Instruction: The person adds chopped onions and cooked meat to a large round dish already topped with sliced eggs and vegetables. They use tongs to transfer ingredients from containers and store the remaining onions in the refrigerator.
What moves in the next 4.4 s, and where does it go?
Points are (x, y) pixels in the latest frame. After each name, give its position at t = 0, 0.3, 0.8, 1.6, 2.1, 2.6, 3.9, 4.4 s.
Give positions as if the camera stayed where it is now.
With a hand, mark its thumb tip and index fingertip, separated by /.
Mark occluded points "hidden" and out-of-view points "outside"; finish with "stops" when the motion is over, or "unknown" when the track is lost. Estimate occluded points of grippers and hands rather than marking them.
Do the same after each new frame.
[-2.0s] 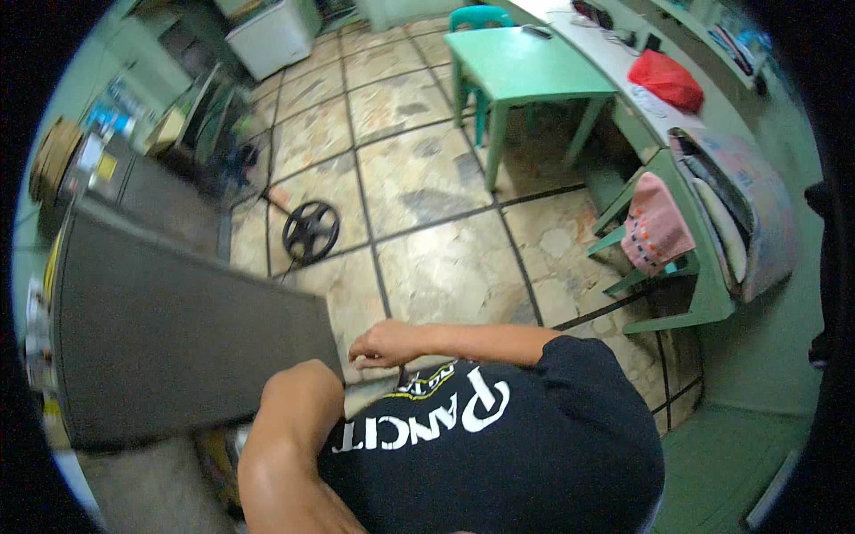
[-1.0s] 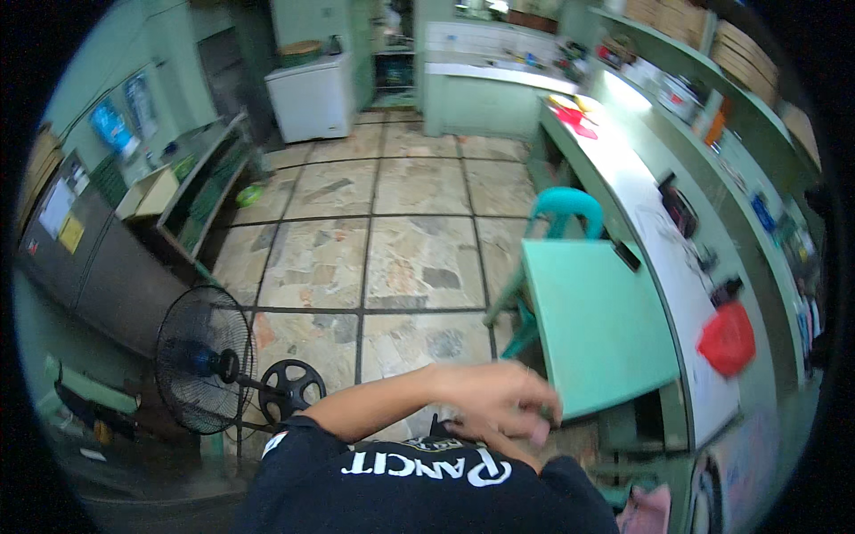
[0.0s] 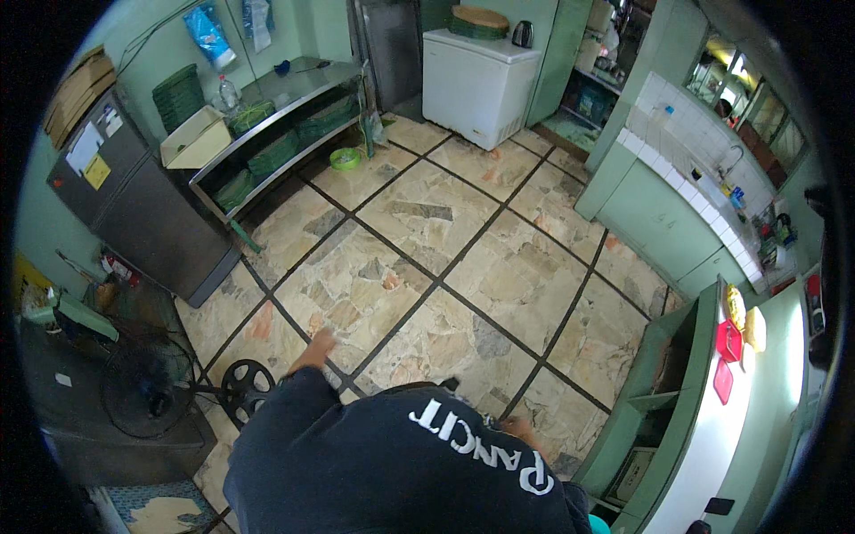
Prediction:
left hand: (336, 338)/(336, 335) (508, 258)/(508, 257) (569, 269)/(568, 271) (682, 251)/(681, 253) (697, 273)/(694, 277) (701, 254)/(698, 257) (694, 263)/(691, 266) (697, 264)/(695, 267)
right hand: (499, 423)/(503, 422) (565, 400)/(560, 404) (727, 354)/(720, 362) (738, 357)/(735, 364) (736, 348)/(732, 352) (744, 334)/(740, 339) (738, 339)/(733, 343) (746, 333)/(742, 338)

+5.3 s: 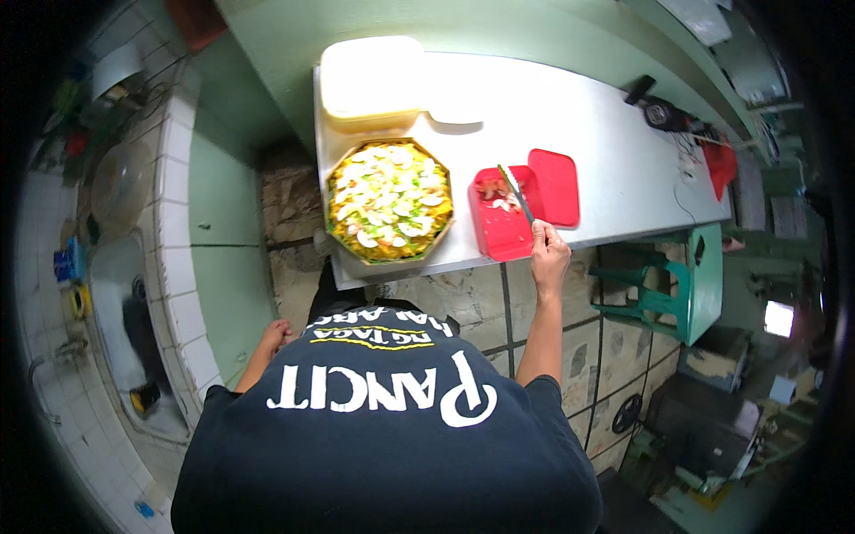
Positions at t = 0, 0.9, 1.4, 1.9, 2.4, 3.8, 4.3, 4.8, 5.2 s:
metal tongs: (518, 196) (523, 223) (454, 224) (434, 235) (536, 227) (543, 212) (518, 216) (518, 215) (455, 192)
left hand: (287, 322)/(289, 317) (287, 311)/(290, 307) (292, 301)/(294, 296) (291, 317)/(294, 312) (292, 312)/(295, 308) (292, 323)/(294, 318) (284, 318)/(287, 314) stops
right hand: (537, 222)/(537, 222) (540, 243)/(539, 244) (485, 246)/(485, 242) (462, 255)/(465, 250) (553, 248)/(554, 253) (559, 233)/(561, 232) (534, 232)/(536, 233) (540, 235)/(539, 235) (484, 209)/(483, 208)

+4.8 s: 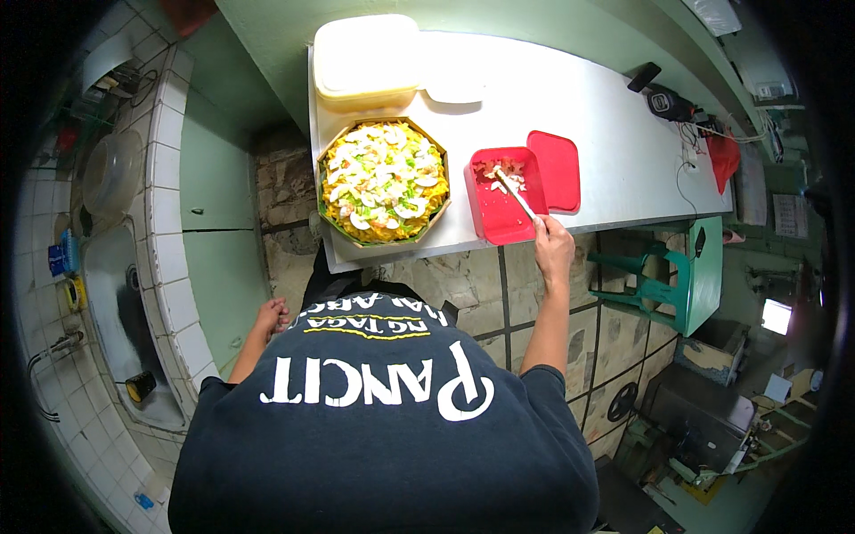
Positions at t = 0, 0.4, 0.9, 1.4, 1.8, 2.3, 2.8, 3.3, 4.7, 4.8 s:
metal tongs: (517, 196) (451, 172) (549, 139) (582, 176) (625, 192) (540, 196) (562, 181) (512, 194) (378, 169) (377, 169)
red tub lid with printed label: (554, 171) (554, 171) (554, 171) (551, 166) (579, 179) (530, 176) (555, 175) stops
left hand: (281, 302)/(285, 297) (280, 297)/(283, 293) (280, 315)/(283, 310) (256, 327)/(257, 324) (263, 314)/(265, 311) (267, 303)/(270, 299) (268, 316)/(272, 313) (273, 296)/(276, 292) (285, 315)/(289, 312) (285, 311)/(288, 308)
right hand: (540, 218)/(538, 218) (482, 189)/(480, 188) (552, 167)/(551, 170) (568, 196)/(572, 204) (597, 203)/(597, 206) (537, 218)/(538, 210) (566, 211)/(571, 214) (523, 213)/(530, 215) (407, 184)/(412, 179) (405, 182)/(411, 179)

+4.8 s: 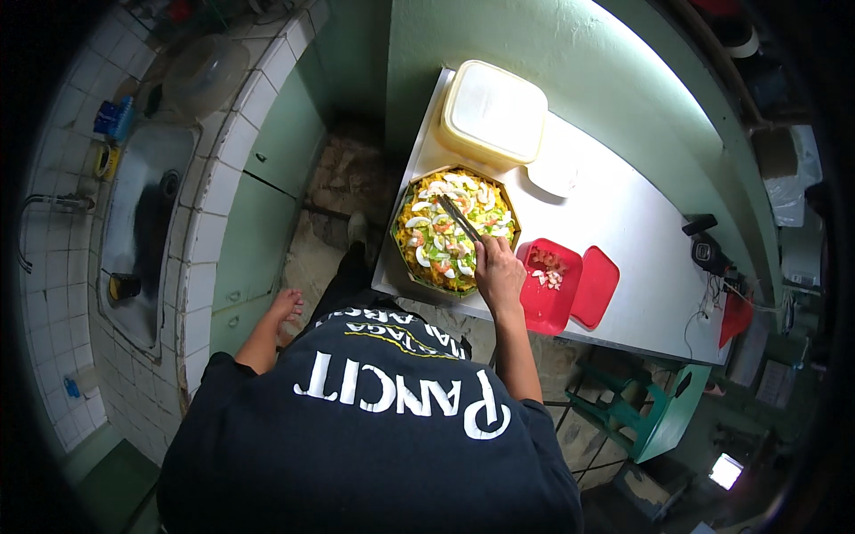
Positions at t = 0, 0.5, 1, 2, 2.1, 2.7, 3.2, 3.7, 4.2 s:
metal tongs: (461, 220) (469, 224) (472, 207) (606, 307) (614, 309) (595, 319) (570, 295) (573, 289) (556, 389)
red plastic tub: (549, 286) (549, 286) (549, 286) (549, 286) (549, 286) (547, 295) (525, 271) (529, 266) (543, 336)
red tub lid with printed label: (594, 287) (594, 287) (594, 287) (604, 299) (604, 291) (545, 283) (528, 267) (533, 264) (546, 332)
left hand: (298, 294)/(301, 292) (297, 299)/(299, 297) (297, 298)/(300, 295) (286, 270)/(290, 268) (282, 272)/(286, 270) (522, 275)/(551, 265) (523, 312)/(556, 276) (535, 278)/(563, 264) (536, 325)/(533, 298)
right hand: (480, 244)/(485, 243) (493, 247)/(494, 247) (495, 229)/(497, 229) (584, 313)/(587, 315) (596, 316)/(593, 319) (572, 321)/(566, 325) (545, 299)/(540, 307) (551, 298)/(551, 302) (537, 373)/(537, 372)

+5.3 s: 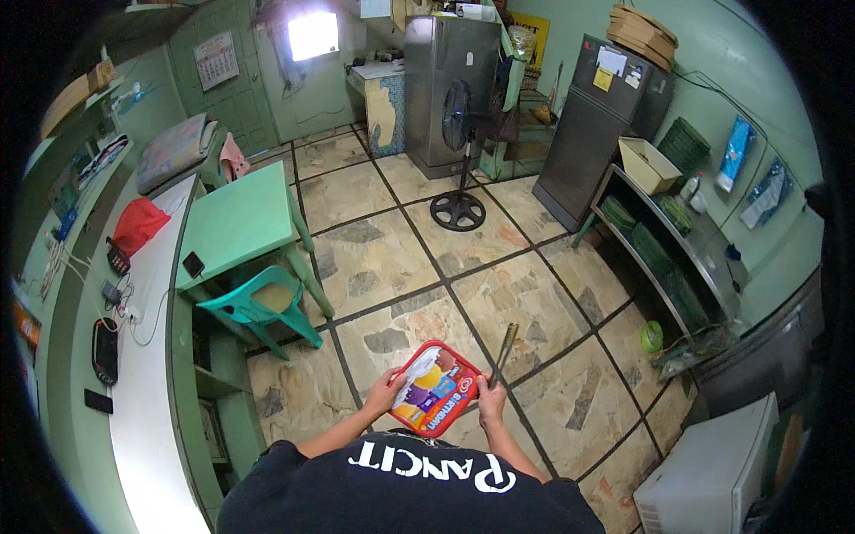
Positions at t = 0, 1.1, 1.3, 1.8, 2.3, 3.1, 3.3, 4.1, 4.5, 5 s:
metal tongs: (504, 355) (552, 170) (557, 163) (565, 103) (558, 102) (582, 98) (597, 103) (607, 117) (603, 120) (582, 119)
red plastic tub: (434, 392) (511, 179) (528, 160) (541, 131) (541, 121) (550, 137) (570, 140) (584, 148) (591, 140) (591, 140)
red tub lid with printed label: (434, 388) (517, 162) (532, 144) (544, 121) (543, 115) (553, 137) (574, 141) hidden hidden (593, 144)
gray lower refrigerator door: (577, 163) (577, 163) (577, 163) (577, 163) (588, 159) (597, 166) (599, 175) (598, 200) (594, 192) (594, 200)
left hand: (406, 376)/(404, 368) (500, 175)/(494, 182) (517, 156)/(515, 164) (531, 131)/(528, 138) (539, 123)/(534, 130) (548, 142)/(545, 145) (567, 143)/(562, 149) (579, 158)/(581, 159) (572, 159)/(573, 164) (539, 155)/(539, 159)
right hand: (482, 376)/(481, 374) (553, 179)/(550, 185) (559, 170)/(558, 174) (568, 109)/(570, 113) (564, 106)/(568, 106) (574, 96)/(575, 102) (585, 101)/(586, 108) (597, 114)/(598, 122) (595, 114)/(596, 124) (576, 118)/(577, 121)

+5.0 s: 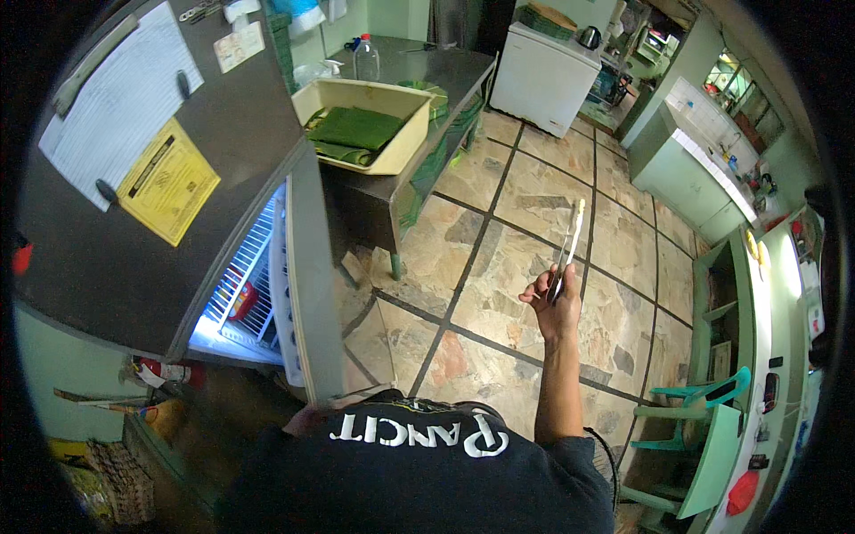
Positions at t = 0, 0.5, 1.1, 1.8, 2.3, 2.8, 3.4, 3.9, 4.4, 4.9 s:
metal tongs: (568, 248) (596, 231) (619, 308) (677, 295) (704, 286) (727, 282) (743, 245) (758, 273) (768, 269) (762, 260)
gray lower refrigerator door: (307, 280) (289, 306) hidden hidden hidden hidden hidden hidden hidden hidden
left hand: (342, 399)/(342, 396) (351, 371)/(350, 372) (457, 207)/(454, 212) (574, 205)/(569, 207) (653, 184)/(650, 186) (670, 198)/(668, 198) (730, 210)/(726, 209) (755, 245)/(759, 248) (768, 242)/(769, 245) (770, 246)/(772, 248)
right hand: (573, 266)/(550, 269) (598, 242)/(583, 241) (617, 313)/(607, 304) (674, 303)/(665, 298) (702, 291)/(694, 284) (729, 280)/(720, 287) (744, 248)/(738, 245) (758, 273)/(752, 268) (768, 267)/(763, 266) (763, 260)/(763, 263)

